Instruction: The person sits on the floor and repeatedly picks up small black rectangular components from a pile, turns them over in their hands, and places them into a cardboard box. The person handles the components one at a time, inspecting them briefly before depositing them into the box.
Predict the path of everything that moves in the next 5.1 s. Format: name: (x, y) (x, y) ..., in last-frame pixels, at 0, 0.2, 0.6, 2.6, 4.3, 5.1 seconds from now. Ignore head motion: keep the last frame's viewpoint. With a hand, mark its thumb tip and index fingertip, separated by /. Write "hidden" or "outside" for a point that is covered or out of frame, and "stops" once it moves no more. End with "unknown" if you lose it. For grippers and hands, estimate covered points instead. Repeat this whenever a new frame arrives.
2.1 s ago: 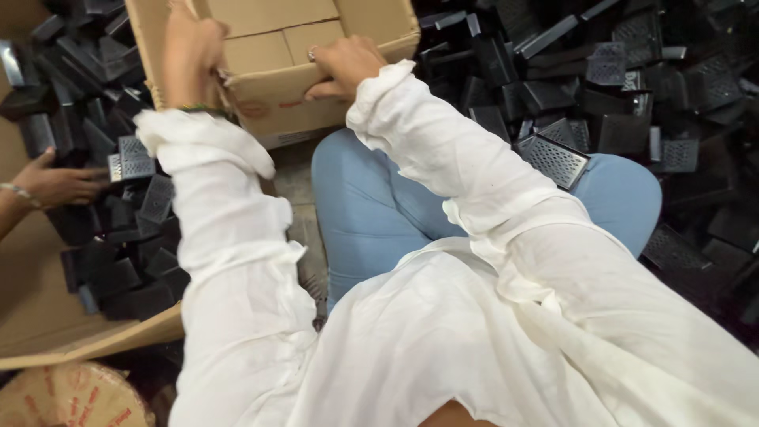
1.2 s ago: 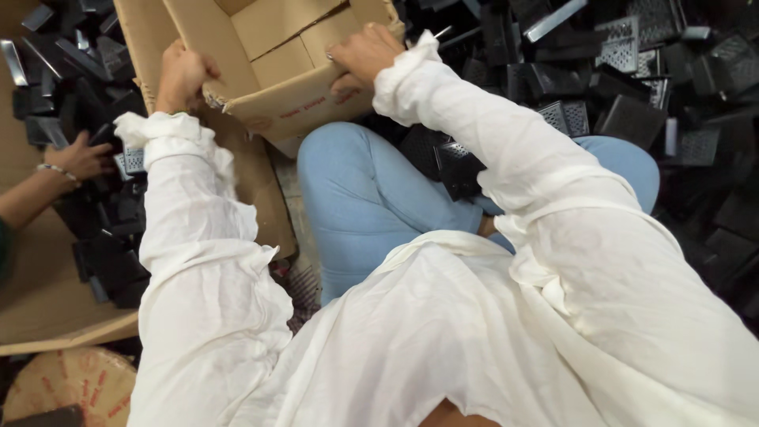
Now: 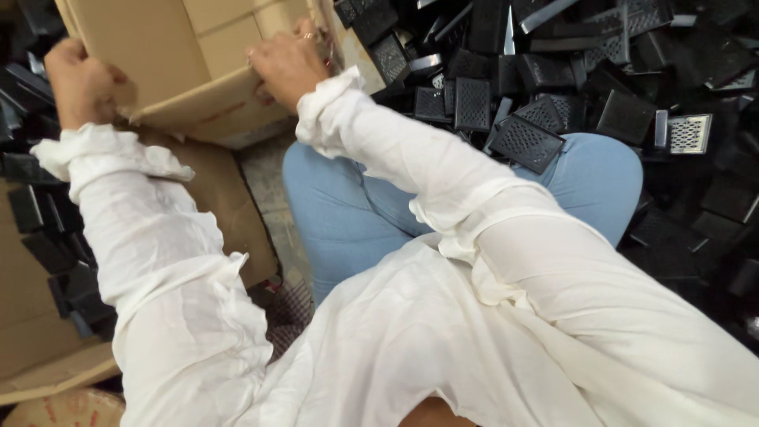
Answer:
open cardboard box: (202, 53) (233, 71) (266, 88) (245, 9) (268, 95) (269, 101)
left hand: (128, 55)/(130, 21) (166, 53)/(157, 27) (202, 80)/(191, 58) unknown
right hand: (260, 93)/(252, 56) (304, 100)/(297, 53) (345, 91)/(341, 60) (331, 43)/(323, 10) unknown

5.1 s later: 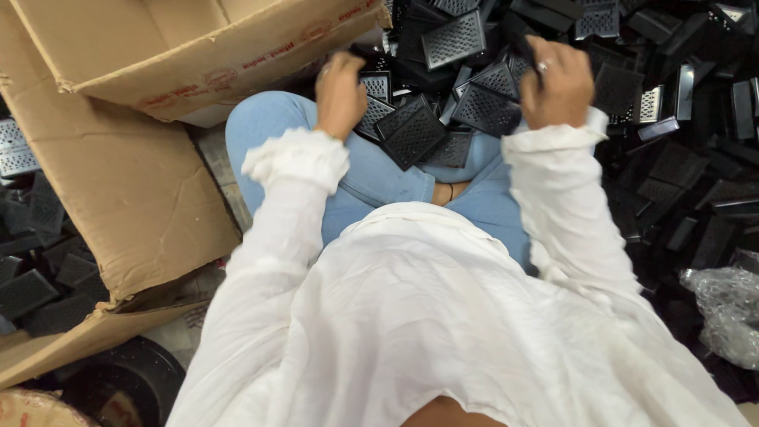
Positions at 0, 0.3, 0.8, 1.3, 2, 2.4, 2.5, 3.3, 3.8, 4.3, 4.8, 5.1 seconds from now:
black perforated plastic case: (528, 59) (513, 107) (447, 76) (385, 102) (390, 105) (388, 101) (382, 99) hidden hidden (255, 3) stops
black perforated plastic case: hidden hidden hidden (479, 115) (479, 115) (479, 115) (479, 115) (467, 116) (408, 114) (367, 99) (382, 109) (376, 105)
black perforated plastic case: hidden hidden hidden hidden hidden hidden hidden (429, 147) (432, 138) (436, 128) (397, 95) (414, 79)
left hand: (358, 83)/(361, 64) (374, 61)/(378, 54) (383, 55)/(370, 46) (348, 63)/(386, 69) (342, 64)/(388, 60) (388, 79)/(386, 59) (372, 74)/(375, 48) outside (396, 92)/(401, 66) (346, 52)/(361, 60) (380, 80)/(386, 61) (350, 56)/(390, 53)
right hand: (526, 73)/(521, 49) (502, 135)/(515, 99) (441, 104)/(462, 66) (380, 114)/(392, 87) (384, 125)/(393, 90) (385, 118)/(387, 91) (401, 108)/(400, 86) (468, 136)/(485, 96) (428, 113)/(436, 100) (457, 149)/(459, 130) (403, 118)/(431, 68) (403, 112)/(420, 68)

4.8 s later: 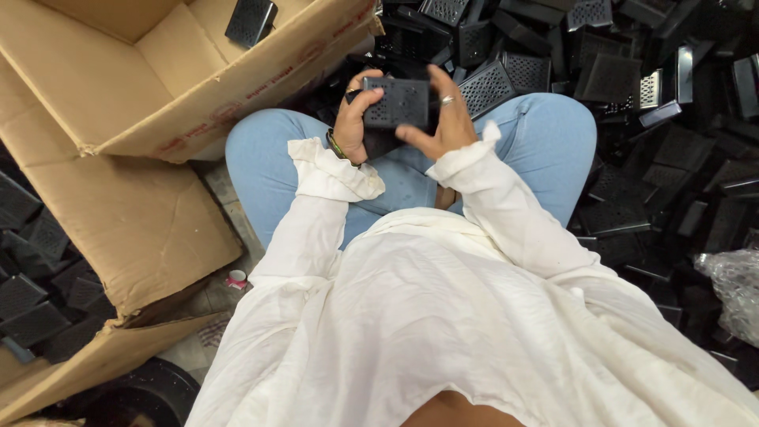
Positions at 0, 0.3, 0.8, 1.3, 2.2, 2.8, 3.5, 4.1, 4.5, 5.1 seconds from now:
open cardboard box: (196, 65) (196, 65) (196, 65) (196, 65) (194, 19) (189, 22) (197, 44) (197, 71) (199, 78) (202, 81)
black perforated plastic case: (382, 119) (375, 114) (374, 106) (378, 109) outside stops
black perforated plastic case: (396, 103) (412, 87) (379, 106) (383, 109) hidden hidden hidden hidden hidden hidden
left hand: (378, 91)/(383, 70) (346, 69)/(386, 62) (325, 72)/(367, 59) (350, 76)/(348, 83) (236, 92)/(179, 86) (235, 93)/(178, 92) (233, 93)/(174, 92) (239, 98)/(182, 98) (238, 100)/(184, 87) (364, 91)/(370, 96)
right hand: (403, 127)/(428, 75) (403, 121)/(418, 76) (375, 147)/(387, 102) (389, 128)/(387, 110) (290, 131)/(296, 128) (296, 132)/(303, 131) (343, 128)/(344, 123) (413, 122)/(406, 90) (420, 114)/(430, 80) (456, 86)/(469, 72)

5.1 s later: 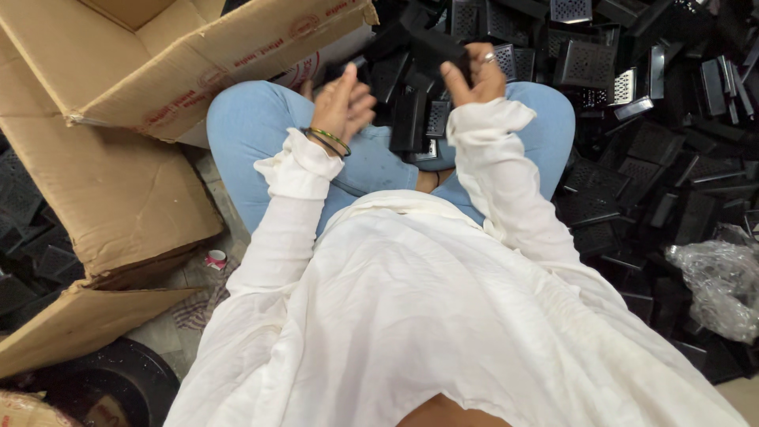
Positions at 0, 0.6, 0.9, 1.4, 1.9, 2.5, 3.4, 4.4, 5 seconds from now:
black perforated plastic case: (436, 50) (308, 82) (324, 82) (324, 91) (350, 92) (370, 99) (355, 90) outside outside
black perforated plastic case: hidden hidden hidden hidden (407, 82) (374, 92) (356, 84) hidden hidden
black perforated plastic case: hidden hidden hidden hidden hidden hidden hidden (390, 118) (369, 83)
left hand: (349, 72)/(356, 79) (274, 42)/(289, 31) (294, 31)/(312, 27) (293, 35)/(316, 37) (312, 34)/(347, 44) (326, 55)/(358, 51) (324, 47)/(341, 40) outside (371, 93)/(355, 49)
right hand: (438, 69)/(451, 56) (440, 111)/(434, 84) (452, 82)/(456, 45) (356, 105)/(356, 87) (401, 110)/(419, 82) (361, 116)/(371, 85) (379, 101)/(373, 89) (465, 92)/(471, 65) (474, 51)/(476, 35)

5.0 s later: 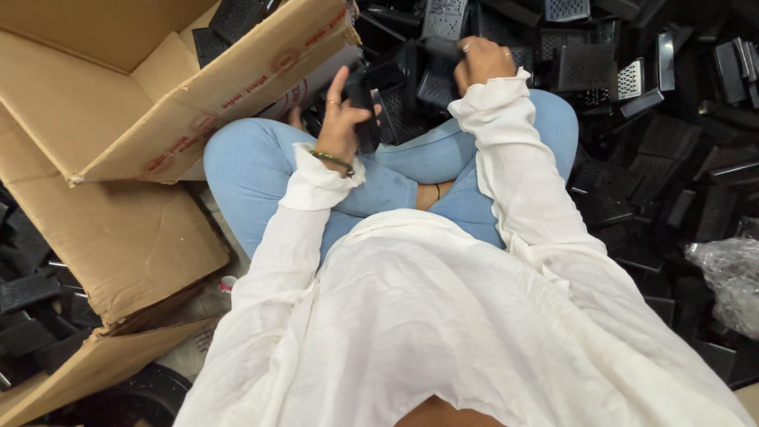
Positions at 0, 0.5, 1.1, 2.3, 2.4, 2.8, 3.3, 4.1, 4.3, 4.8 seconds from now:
black perforated plastic case: (362, 109) (348, 112) (362, 104) (358, 67) (299, 28) (172, 65) stops
black perforated plastic case: (439, 71) (368, 91) (363, 102) (358, 67) hidden hidden hidden hidden hidden hidden
black perforated plastic case: hidden hidden hidden hidden hidden (452, 80) (490, 91) (381, 99) (364, 106) (359, 105)
left hand: (365, 116)/(346, 72) (310, 80)/(352, 62) (317, 83)/(350, 64) (353, 97)/(346, 89) (302, 54)/(292, 62) (359, 94)/(357, 84) (362, 104)/(353, 95) (316, 80)/(352, 58) (323, 85)/(355, 65) (329, 76)/(344, 66)
right hand: (468, 62)/(468, 46) (365, 118)/(380, 100) (361, 129)/(366, 97) (408, 84)/(409, 65) (430, 68)/(437, 46) (435, 114)/(442, 90) (493, 94)/(510, 67) (374, 117)/(383, 89) (364, 130)/(372, 97) (369, 117)/(369, 99)

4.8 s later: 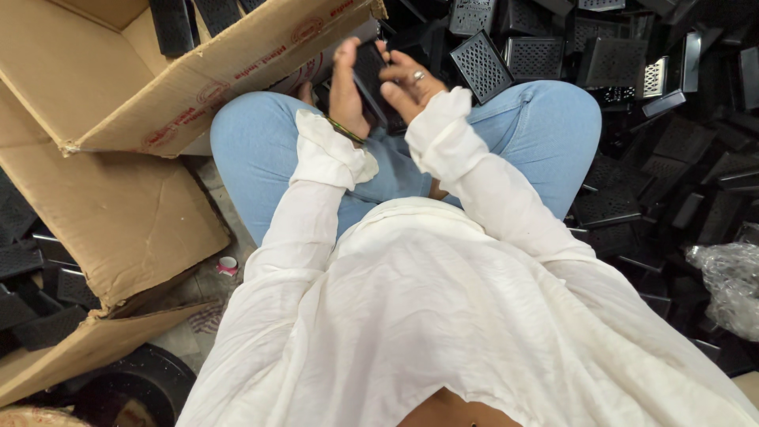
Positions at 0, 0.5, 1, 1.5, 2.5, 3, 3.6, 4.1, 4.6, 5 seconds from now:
black perforated plastic case: (375, 83) (374, 82) (389, 76) (378, 81) (376, 96) (402, 81) (454, 32) (574, 56) hidden hidden
black perforated plastic case: (370, 85) (371, 86) (353, 79) (375, 82) (369, 99) (380, 102) (393, 104) (393, 104) hidden hidden
left hand: (345, 49)/(361, 39) (348, 57)/(360, 34) (308, 53)/(344, 35) (326, 56)/(365, 40) (351, 50)/(377, 54) (358, 74)/(395, 56) (323, 48)/(319, 34) (420, 201)/(413, 188) (426, 164)/(417, 146) (420, 177)/(413, 162)
right hand: (386, 96)/(387, 77) (389, 99)/(393, 78) (387, 120)/(397, 73) (379, 120)/(389, 80) (381, 144)/(387, 104) (386, 102)/(402, 76) (437, 52)/(470, 8) (557, 66)/(587, 46) (438, 84)/(468, 53) (454, 76)/(486, 49)

